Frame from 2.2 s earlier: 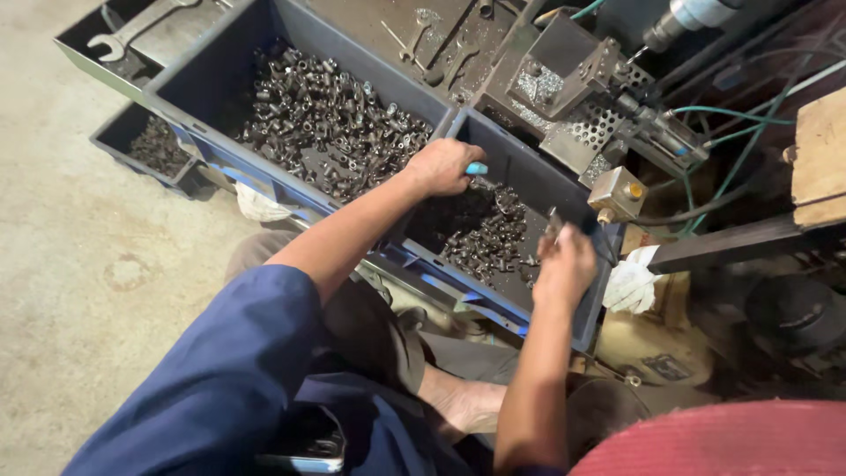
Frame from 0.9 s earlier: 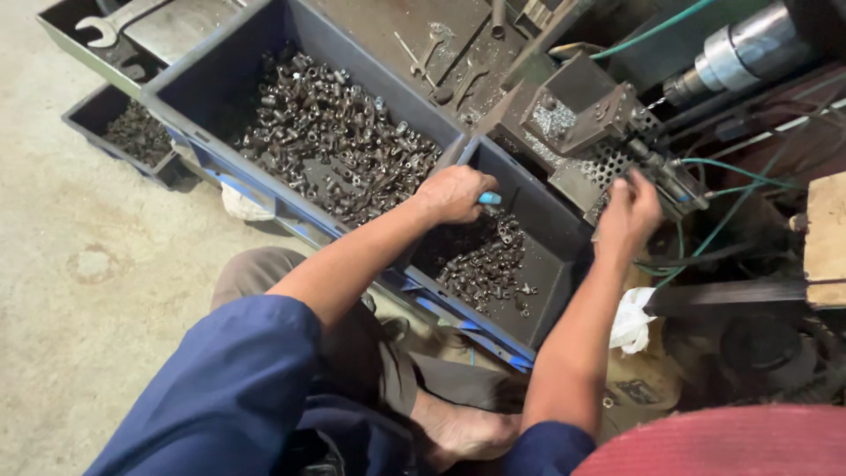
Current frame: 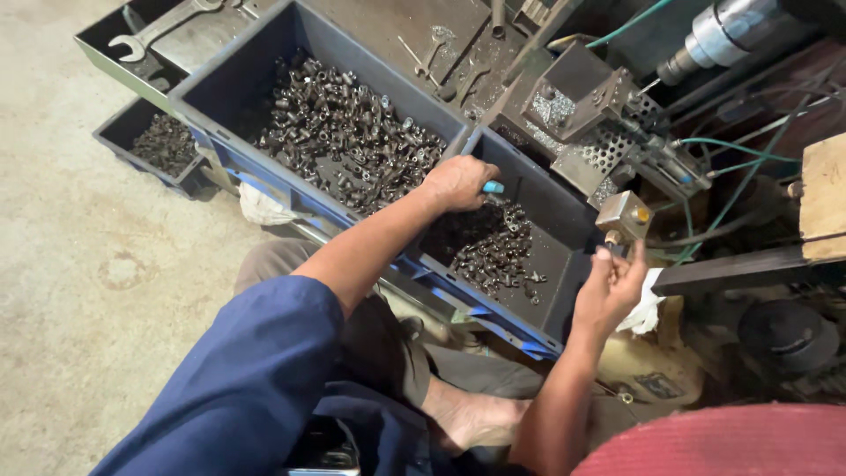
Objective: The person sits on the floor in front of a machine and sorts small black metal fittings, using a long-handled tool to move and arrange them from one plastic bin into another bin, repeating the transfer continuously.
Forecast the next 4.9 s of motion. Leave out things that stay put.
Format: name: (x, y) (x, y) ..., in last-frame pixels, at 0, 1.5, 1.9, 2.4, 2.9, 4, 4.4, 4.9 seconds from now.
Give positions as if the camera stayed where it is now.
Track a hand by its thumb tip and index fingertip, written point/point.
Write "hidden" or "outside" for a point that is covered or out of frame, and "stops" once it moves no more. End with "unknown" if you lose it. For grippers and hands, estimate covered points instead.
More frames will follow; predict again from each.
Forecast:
blue-handled thin metal tool: (489, 186) (307, 95) (295, 86) (292, 93) (292, 92) (317, 113) (317, 114) (505, 205)
left hand: (481, 191)/(489, 182) (318, 122)/(313, 123) (312, 115)/(309, 116) (309, 121)/(306, 120) (307, 118)/(306, 118) (328, 139)/(322, 138) (327, 145)/(321, 141) (531, 267)/(513, 234)
right hand: (605, 253)/(638, 239) (528, 284)/(561, 269) (555, 292)/(595, 280) (531, 282)/(559, 267) (549, 280)/(589, 265) (519, 282)/(537, 268) (516, 282)/(534, 269) (521, 290)/(547, 268)

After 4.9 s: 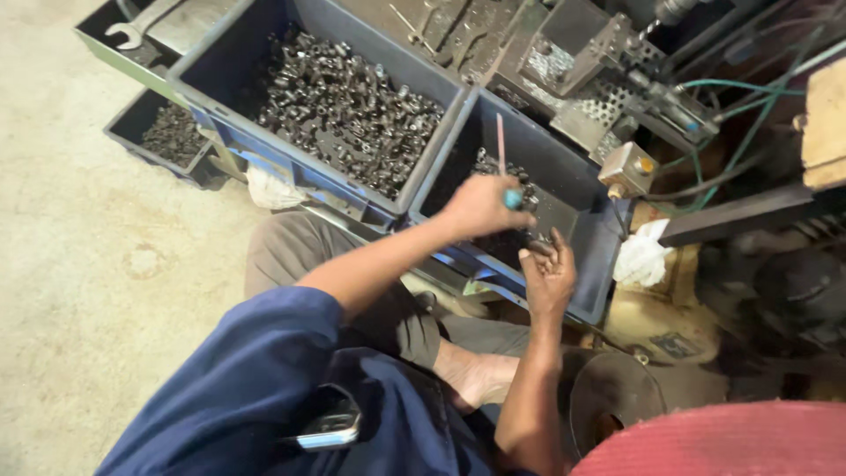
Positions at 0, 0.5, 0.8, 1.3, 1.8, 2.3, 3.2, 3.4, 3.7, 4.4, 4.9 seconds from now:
blue-handled thin metal tool: (504, 164) (559, 193) (574, 91) (589, 60) (602, 68) (549, 77) (549, 79) (470, 137) (475, 163) (482, 167) (482, 164)
small black metal fitting: (534, 235) (552, 244) (542, 247) (532, 247) (528, 247) (526, 249) (523, 249) (533, 252) (571, 173) (611, 97) (617, 92)
left hand: (532, 225)/(514, 194) (545, 232)/(554, 193) (568, 103)/(581, 93) (605, 73)/(596, 63) (584, 76)/(588, 64) (551, 97)/(556, 91) (552, 106)/(553, 97) (480, 148)/(490, 134) (470, 169)/(487, 152) stops
right hand: (525, 252)/(551, 229) (538, 254)/(553, 242) (531, 254)/(547, 243) (534, 255)/(539, 249) (532, 255)/(537, 249) (530, 257)/(535, 250) (526, 257)/(531, 251) (529, 254)/(532, 249) (580, 180)/(581, 174) (628, 81)/(624, 81) (632, 75)/(628, 72)

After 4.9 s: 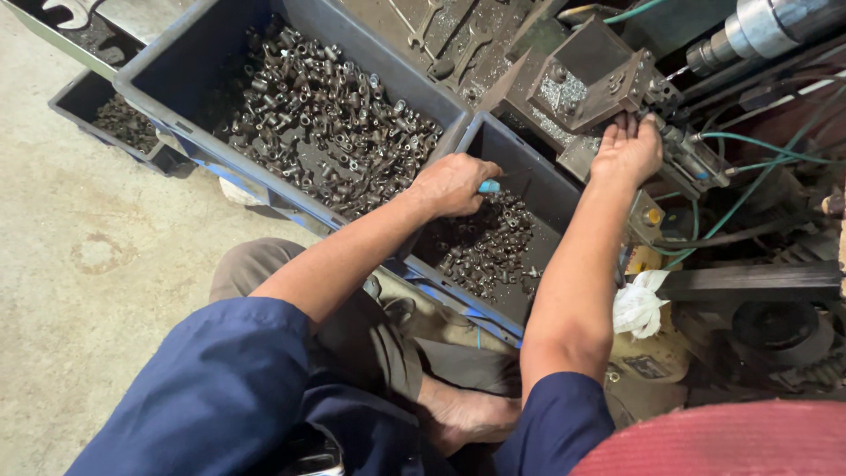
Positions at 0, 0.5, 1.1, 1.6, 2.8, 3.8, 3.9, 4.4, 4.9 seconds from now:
blue-handled thin metal tool: (485, 186) (487, 185) (487, 180) (489, 175) (380, 84) (374, 108) (367, 111) (347, 89) (480, 194)
left hand: (474, 195)/(496, 173) (477, 196)/(498, 173) (474, 192)/(494, 170) (477, 186)/(504, 162) (363, 123)/(360, 125) (359, 140)/(357, 142) (357, 144)/(354, 145) (335, 127)/(331, 128) (497, 214)/(501, 199)
right hand: (654, 103)/(649, 99) (646, 209)/(660, 196) (611, 210)/(657, 189) (518, 269)/(554, 253) (539, 279)/(606, 288) (551, 278)/(567, 267) (539, 280)/(554, 269) (534, 279)/(549, 268) (540, 277)/(548, 263)

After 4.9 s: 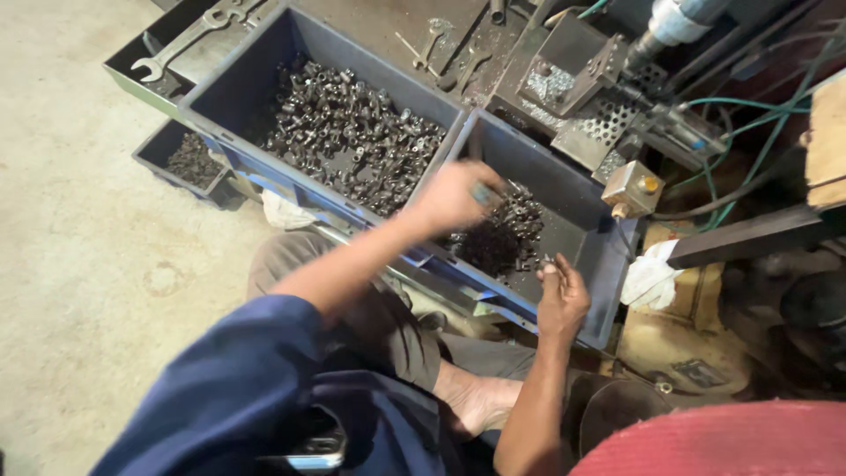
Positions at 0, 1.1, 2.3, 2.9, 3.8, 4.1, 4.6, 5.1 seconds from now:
blue-handled thin metal tool: (478, 185) (616, 86) (486, 175) (490, 179) (493, 174) (492, 172) (490, 170) (482, 158)
small black metal fitting: hidden (564, 267) (605, 134) (627, 111) hidden hidden hidden hidden
left hand: (496, 201)/(498, 188) (597, 80)/(596, 81) (480, 184)/(495, 167) (480, 185)/(495, 168) (484, 184)/(496, 171) (482, 182)/(489, 172) (481, 177)/(487, 166) (483, 162)/(497, 143)
right hand: (551, 266)/(558, 253) (558, 276)/(569, 268) (615, 136)/(620, 134) (643, 98)/(643, 99) (646, 186)/(668, 171) (627, 190)/(652, 174) (415, 215)/(390, 189) (529, 254)/(541, 241)

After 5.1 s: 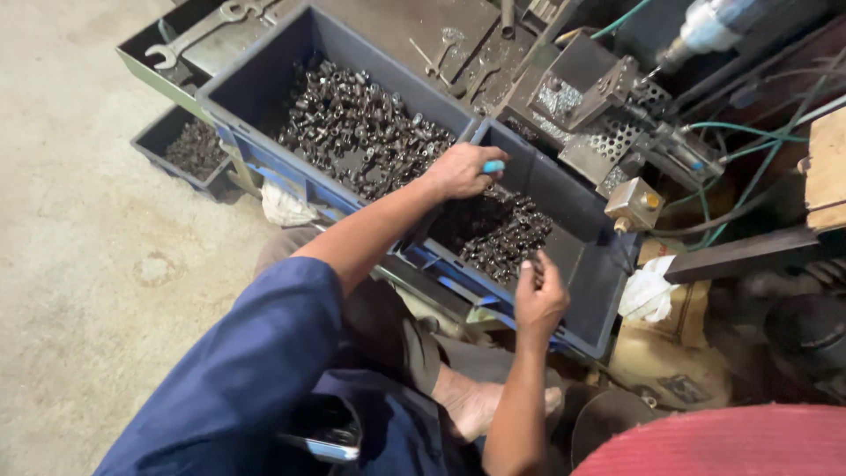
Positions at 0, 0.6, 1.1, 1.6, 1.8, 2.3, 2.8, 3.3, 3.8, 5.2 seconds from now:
blue-handled thin metal tool: (489, 167) (396, 124) (373, 123) (397, 113) (482, 171) (546, 234) (549, 211) (546, 162) (635, 110) (499, 193)
small black metal fitting: hidden hidden hidden hidden hidden (543, 263) (584, 277) (608, 286) (601, 287) (627, 121)
left hand: (490, 170)/(505, 153) (378, 162)/(376, 161) (373, 154)/(370, 156) (411, 152)/(402, 143) (492, 218)/(494, 199) (511, 278)/(544, 253) (511, 265)/(541, 208) (536, 175)/(544, 165) (616, 105)/(618, 102) (488, 200)/(496, 187)
right hand: (530, 262)/(542, 250) (519, 263)/(532, 252) (519, 263)/(532, 252) (522, 262)/(534, 251) (532, 262)/(540, 248) (541, 265)/(542, 261) (601, 277)/(598, 270) (604, 298)/(611, 299) (600, 299)/(607, 299) (643, 102)/(644, 103)

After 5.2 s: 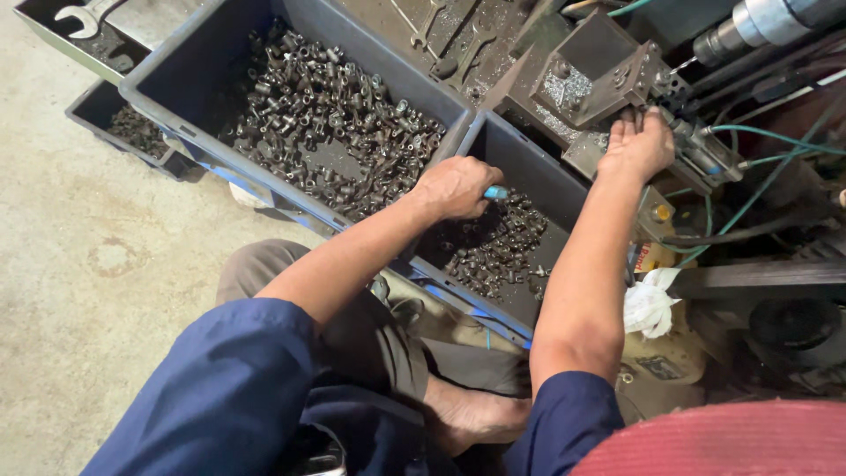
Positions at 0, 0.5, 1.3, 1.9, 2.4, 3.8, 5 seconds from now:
blue-handled thin metal tool: (493, 193) (493, 187) (360, 77) (310, 89) (329, 71) (571, 288) (614, 107)
small black metal fitting: hidden hidden hidden hidden hidden (563, 293) (590, 296)
left hand: (481, 201)/(490, 185) (480, 197)/(493, 182) (351, 96)/(365, 89) (319, 122)/(314, 123) (342, 116)/(334, 108) (537, 311)/(552, 306) (603, 115)/(604, 101)
right hand: (660, 93)/(660, 92) (654, 197)/(674, 183) (546, 285)/(574, 269) (544, 288)/(561, 277) (545, 286)/(562, 274) (563, 290)/(565, 282) (604, 307)/(598, 290)

